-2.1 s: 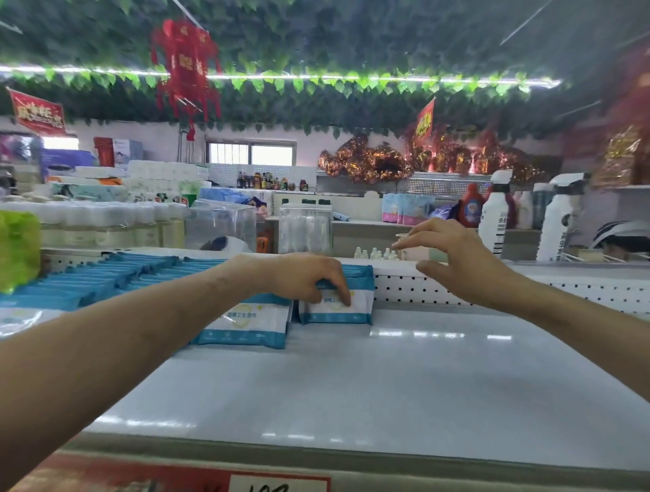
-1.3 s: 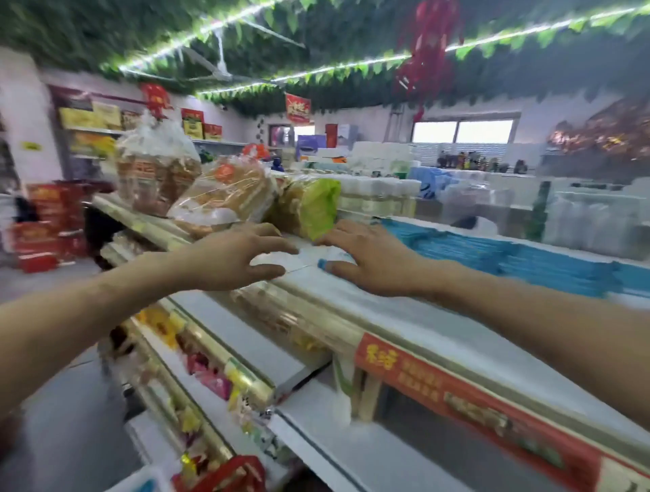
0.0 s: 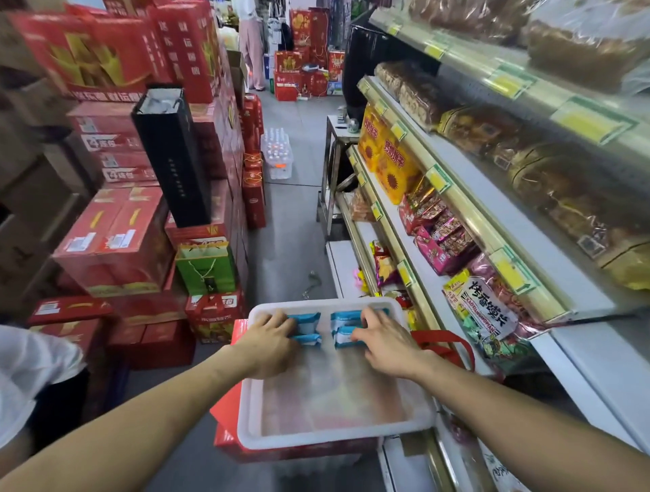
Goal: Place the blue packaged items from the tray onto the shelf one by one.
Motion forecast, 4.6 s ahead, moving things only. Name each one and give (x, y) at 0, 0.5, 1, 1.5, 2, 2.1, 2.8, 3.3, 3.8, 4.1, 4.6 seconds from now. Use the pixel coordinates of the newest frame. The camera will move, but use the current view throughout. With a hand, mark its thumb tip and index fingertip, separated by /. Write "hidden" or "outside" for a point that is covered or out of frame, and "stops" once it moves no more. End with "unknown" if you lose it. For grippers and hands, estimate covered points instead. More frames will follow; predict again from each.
blue and white wipes pack: (351, 337) (372, 323) outside hidden hidden hidden hidden hidden hidden hidden hidden
blue and white wipes pack: (301, 338) (303, 329) outside hidden hidden hidden hidden hidden hidden hidden hidden
left hand: (276, 365)/(281, 354) (288, 321)/(312, 327) (589, 108)/outside unknown
right hand: (370, 349)/(357, 340) (396, 328)/(375, 328) outside unknown

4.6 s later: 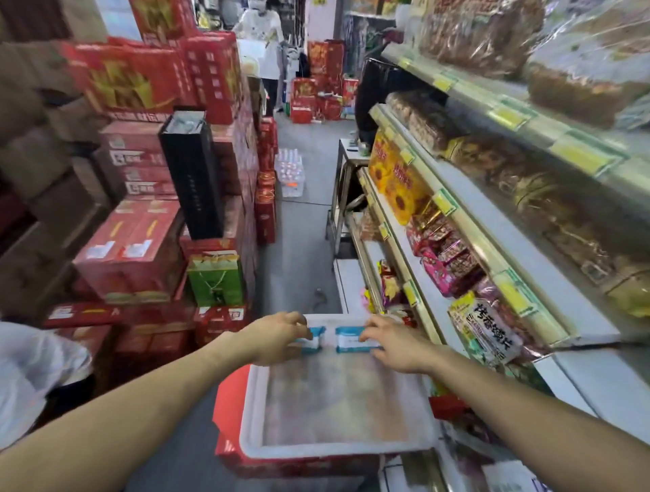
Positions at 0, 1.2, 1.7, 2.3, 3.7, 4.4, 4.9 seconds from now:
blue and white wipes pack: (356, 340) (387, 302) outside hidden hidden hidden hidden
blue and white wipes pack: (303, 340) (311, 293) (520, 115) outside hidden hidden hidden
left hand: (300, 350)/(307, 338) (300, 293)/(331, 294) (497, 123)/(574, 111) unknown
right hand: (373, 348)/(361, 338) (404, 306)/(369, 298) outside/(638, 125) unknown

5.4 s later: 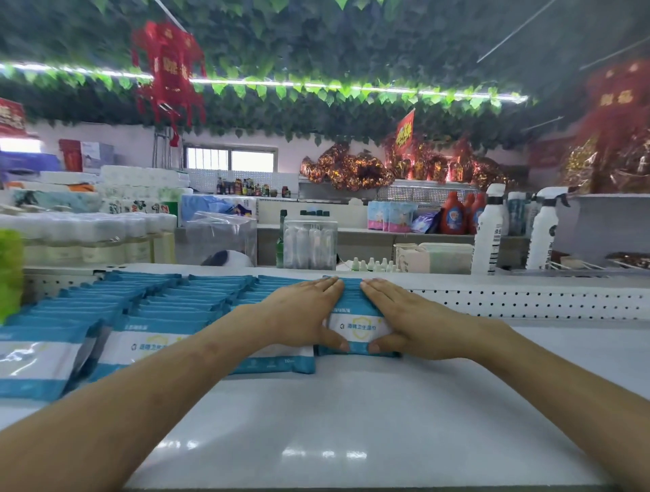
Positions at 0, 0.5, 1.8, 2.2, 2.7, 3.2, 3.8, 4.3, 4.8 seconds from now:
blue and white wipes pack: (30, 363) (30, 363) (30, 363) (30, 363) (30, 363) (30, 363) (38, 357) (98, 331) (72, 338)
blue and white wipes pack: (270, 347) (259, 344) (270, 326) stops
blue and white wipes pack: (147, 349) (147, 349) (147, 349) (154, 349) (188, 329) (169, 333) (172, 342) stops
left hand: (351, 342)/(345, 276) (233, 336)/(249, 277) (227, 310)/(234, 266) (127, 373)/(178, 288) (165, 349)/(191, 289) (132, 320)/(155, 273) outside/(72, 287) (64, 355)/(104, 281) (26, 363)/(85, 274)
right hand: (367, 344)/(363, 278) (300, 359)/(303, 284) (259, 333)/(270, 272) (167, 365)/(196, 279) (195, 346)/(210, 277) (178, 342)/(198, 269) (14, 388)/(88, 293) (95, 351)/(130, 291) (46, 342)/(63, 277)

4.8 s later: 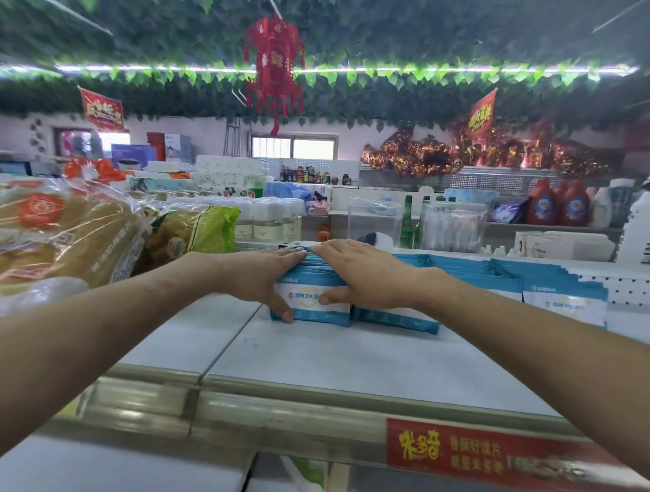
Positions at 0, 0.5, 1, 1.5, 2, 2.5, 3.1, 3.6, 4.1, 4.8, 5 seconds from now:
blue and white wipes pack: (312, 299) (314, 299) (345, 285) (481, 287) (487, 305) stops
left hand: (295, 316)/(309, 248) (256, 319)/(274, 244) (308, 297)/(314, 245) (412, 270)/(410, 250) (434, 279)/(422, 260) (415, 274)/(408, 268) (364, 261)/(365, 258) (342, 283)/(343, 269) (404, 299)/(402, 254) (423, 301)/(414, 252) (436, 292)/(424, 244)
right hand: (318, 299)/(312, 248) (321, 311)/(297, 294) (359, 294)/(332, 284) (496, 303)/(475, 288) (502, 319)/(478, 304) (512, 296)/(494, 278) (411, 318)/(397, 290) (412, 314)/(395, 286) (471, 305)/(456, 251) (522, 290)/(511, 236) (600, 286)/(590, 237)

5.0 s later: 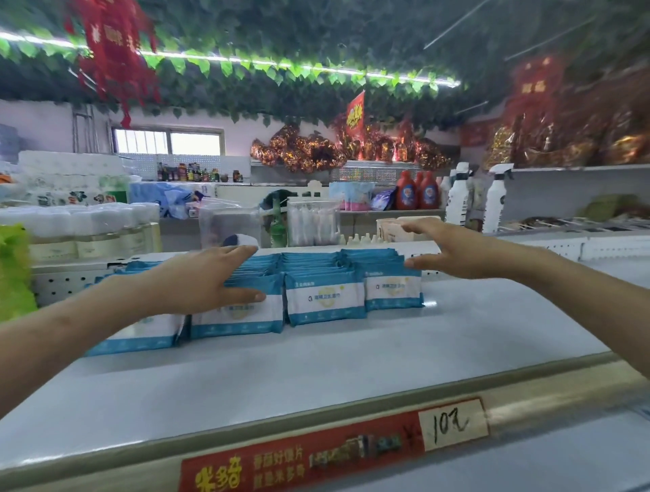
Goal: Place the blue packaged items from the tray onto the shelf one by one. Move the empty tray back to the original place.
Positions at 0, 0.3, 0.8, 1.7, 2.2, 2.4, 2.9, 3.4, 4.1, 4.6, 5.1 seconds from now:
blue and white wipes pack: (135, 326) (135, 326) (135, 326) (135, 326) (124, 327) (121, 331) (272, 283) (425, 287) (430, 291) (442, 291) (442, 291)
left hand: (266, 296)/(261, 246) (308, 292)/(296, 245) (359, 305)/(346, 252) (67, 305)/(85, 289) (27, 352)/(50, 325) (33, 350)/(56, 326) (152, 313)/(167, 298) (298, 289)/(307, 273) (325, 297)/(331, 283) (300, 294)/(305, 279) outside
right hand: (404, 266)/(400, 224) (422, 277)/(412, 238) (399, 299)/(382, 250) (178, 306)/(157, 288) (144, 330)/(119, 324) (142, 336)/(106, 339) (293, 285)/(264, 280) (413, 286)/(395, 284) (405, 292)/(385, 288) (381, 268)/(360, 257) (144, 391)/(100, 375)

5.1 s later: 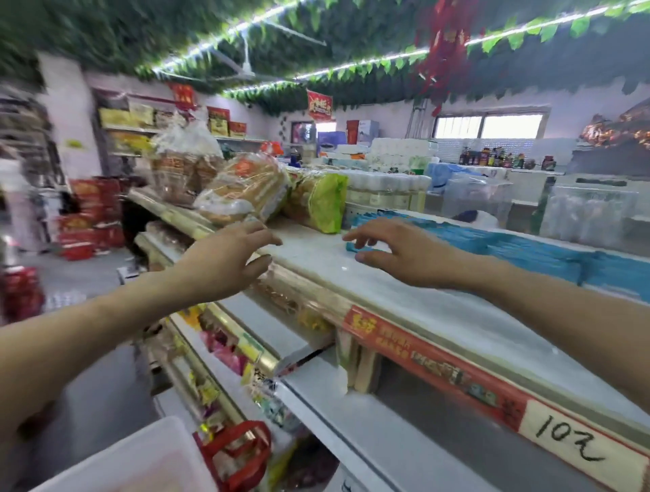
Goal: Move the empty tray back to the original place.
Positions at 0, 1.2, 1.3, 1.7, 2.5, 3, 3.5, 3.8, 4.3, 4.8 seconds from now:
translucent white plastic tray: (137, 472) (137, 472) outside outside outside hidden hidden hidden hidden hidden
left hand: (267, 255)/(275, 240) outside outside outside outside unknown
right hand: (348, 255)/(338, 241) (182, 465)/(180, 437) (185, 469)/(183, 439) (195, 461)/(189, 424) outside/(41, 471) unknown

